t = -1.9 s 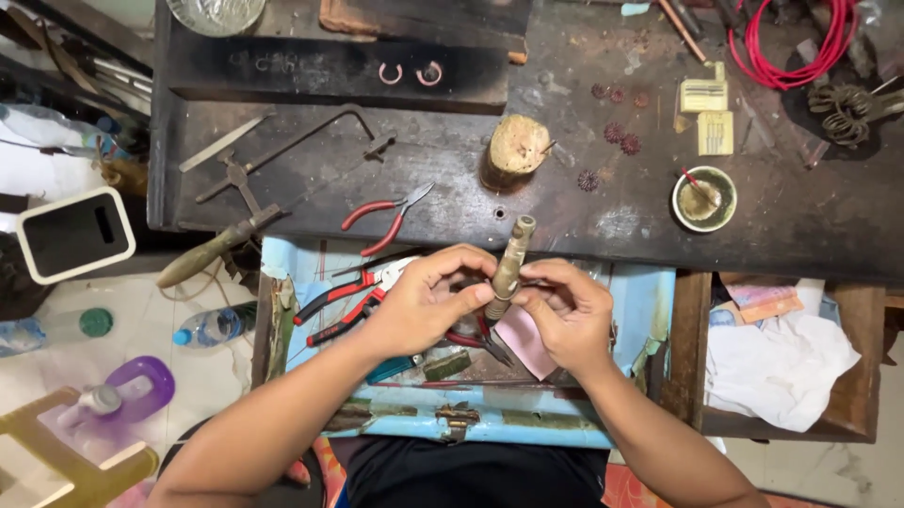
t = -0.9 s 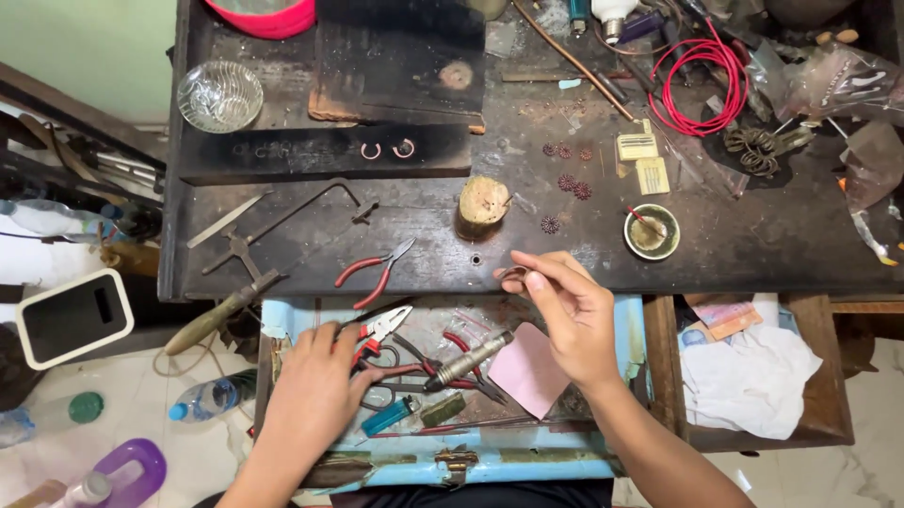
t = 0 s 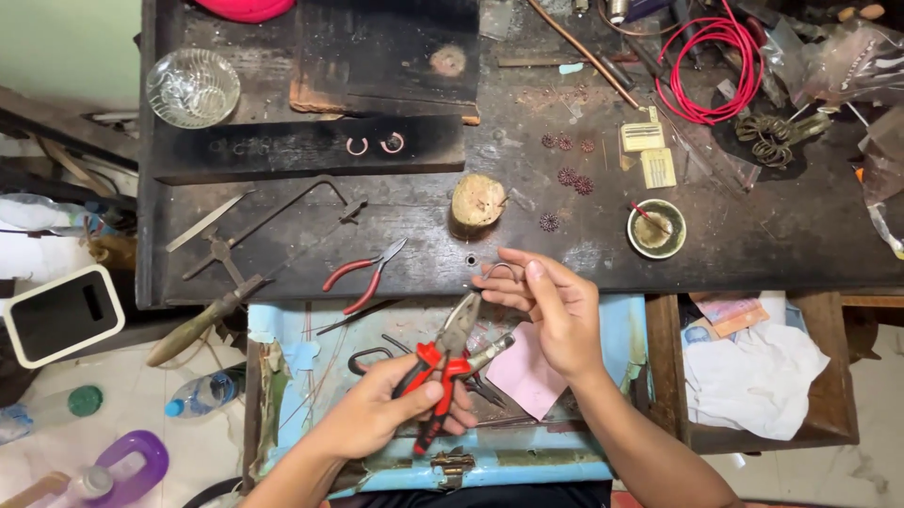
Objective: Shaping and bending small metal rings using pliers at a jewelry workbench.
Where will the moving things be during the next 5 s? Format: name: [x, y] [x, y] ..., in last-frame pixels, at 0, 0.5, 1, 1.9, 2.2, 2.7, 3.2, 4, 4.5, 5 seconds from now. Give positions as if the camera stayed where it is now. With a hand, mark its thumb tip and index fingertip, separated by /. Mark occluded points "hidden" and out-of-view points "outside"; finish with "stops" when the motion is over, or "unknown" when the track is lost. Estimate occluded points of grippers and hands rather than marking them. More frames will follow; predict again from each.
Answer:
red and black combination pliers: [444, 364] [461, 347] [452, 350] [428, 376] [404, 377] [397, 372] [401, 373] stops
small thin open metal ring: [503, 272] [496, 281] [490, 286] [472, 306] [449, 312] [442, 308] stops
left hand: [444, 388]/[459, 397] [457, 373]/[485, 362] [452, 376]/[471, 391] [433, 388]/[455, 406] [413, 386]/[430, 409] [408, 380]/[424, 404] [416, 379]/[431, 405] [421, 380]/[442, 405] stops
right hand: [531, 265]/[499, 254] [512, 276]/[501, 269] [507, 283]/[496, 278] [485, 303]/[469, 293] [459, 308]/[441, 315] [453, 304]/[435, 311] [450, 308]/[435, 310] [448, 305]/[427, 312] stops

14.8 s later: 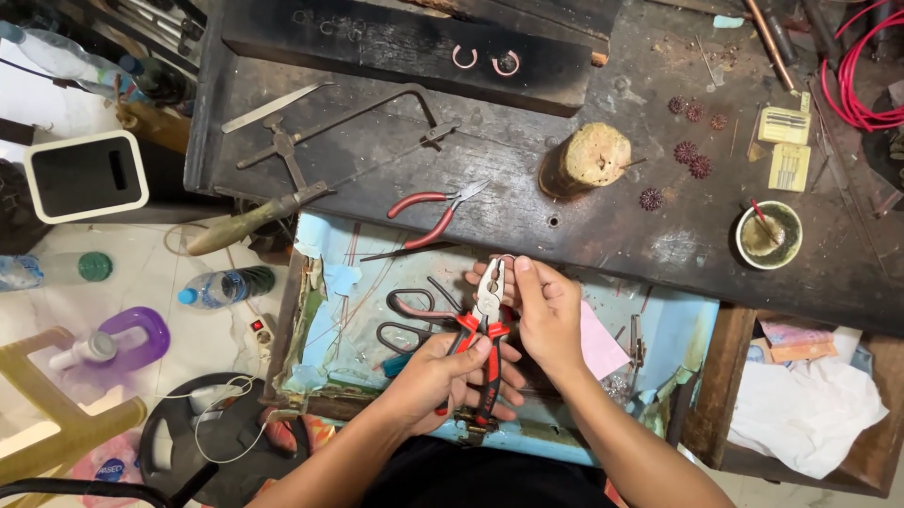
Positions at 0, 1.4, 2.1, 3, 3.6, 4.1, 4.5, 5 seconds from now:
red and black combination pliers: [483, 326] [484, 326] [502, 349] [503, 356] [507, 358] [505, 357] [512, 369] [507, 362]
small thin open metal ring: [508, 262] [508, 262] [531, 285] [546, 274] [544, 261] [543, 277] [537, 281] [532, 296]
left hand: [491, 340]/[516, 362] [493, 334]/[507, 361] [511, 375]/[539, 360] [514, 384]/[535, 360] [517, 389]/[539, 380] [516, 389]/[539, 377] [521, 400]/[545, 382] [514, 391]/[540, 378]
right hand: [520, 259]/[487, 264] [516, 266]/[487, 263] [558, 279]/[512, 271] [549, 293]/[560, 271] [544, 282]/[553, 256] [574, 285]/[543, 259] [572, 289]/[541, 268] [551, 300]/[519, 274]

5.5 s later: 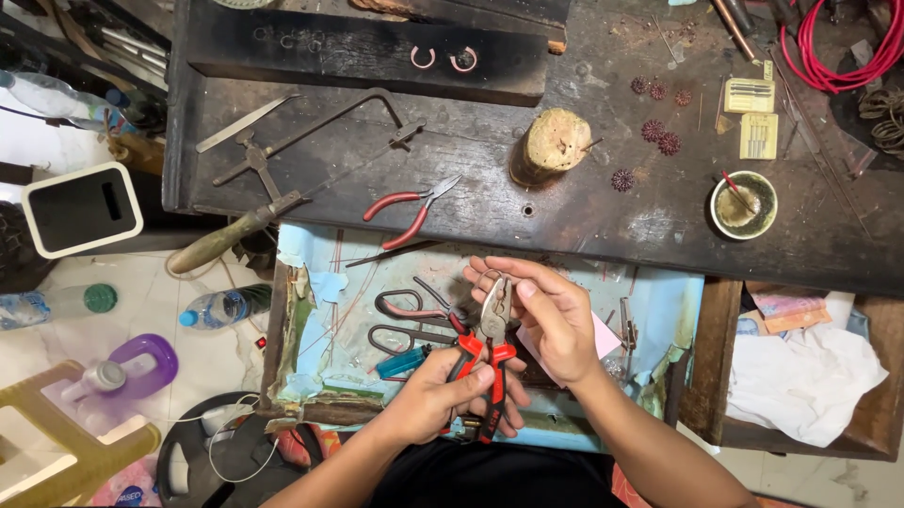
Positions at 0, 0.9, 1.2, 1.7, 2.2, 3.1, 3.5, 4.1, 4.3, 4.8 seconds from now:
red and black combination pliers: [486, 349] [474, 324] [473, 320] [470, 318] [469, 317] [467, 344] [477, 347] [475, 342] [474, 342] [468, 335]
small thin open metal ring: [508, 284] [473, 256] [472, 253] [471, 250] [473, 250] [496, 261] [501, 271] [500, 269] [500, 267] [499, 258]
left hand: [493, 374]/[521, 371] [481, 331]/[502, 348] [480, 328]/[500, 345] [481, 324]/[491, 354] [480, 321]/[490, 359] [476, 365]/[505, 356] [482, 368]/[510, 361] [482, 362]/[508, 365] [479, 357]/[500, 372] [475, 345]/[495, 367]
right hand: [521, 286]/[491, 266] [485, 274]/[463, 256] [482, 271]/[462, 253] [482, 268]/[462, 250] [482, 267]/[461, 251] [538, 259]/[491, 256] [519, 261]/[499, 270] [518, 258]/[498, 264] [516, 257]/[496, 261] [513, 253]/[491, 260]

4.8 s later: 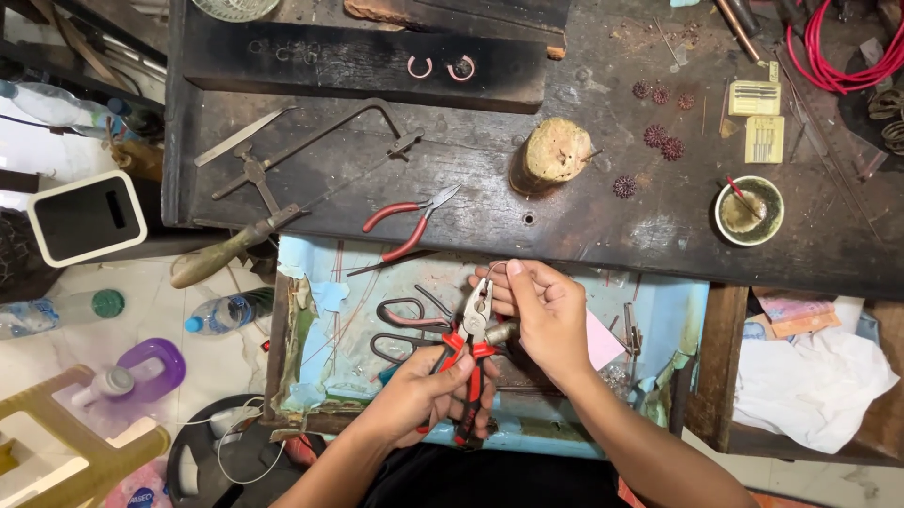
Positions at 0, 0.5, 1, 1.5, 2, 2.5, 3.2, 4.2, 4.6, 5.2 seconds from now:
left hand: [474, 357]/[495, 379] [472, 348]/[487, 377] [472, 341]/[488, 376] [473, 340]/[492, 377] [477, 351]/[499, 370] [472, 345]/[489, 373] [474, 339]/[490, 371] [476, 337]/[492, 370] [479, 337]/[496, 369] [480, 345]/[506, 365]

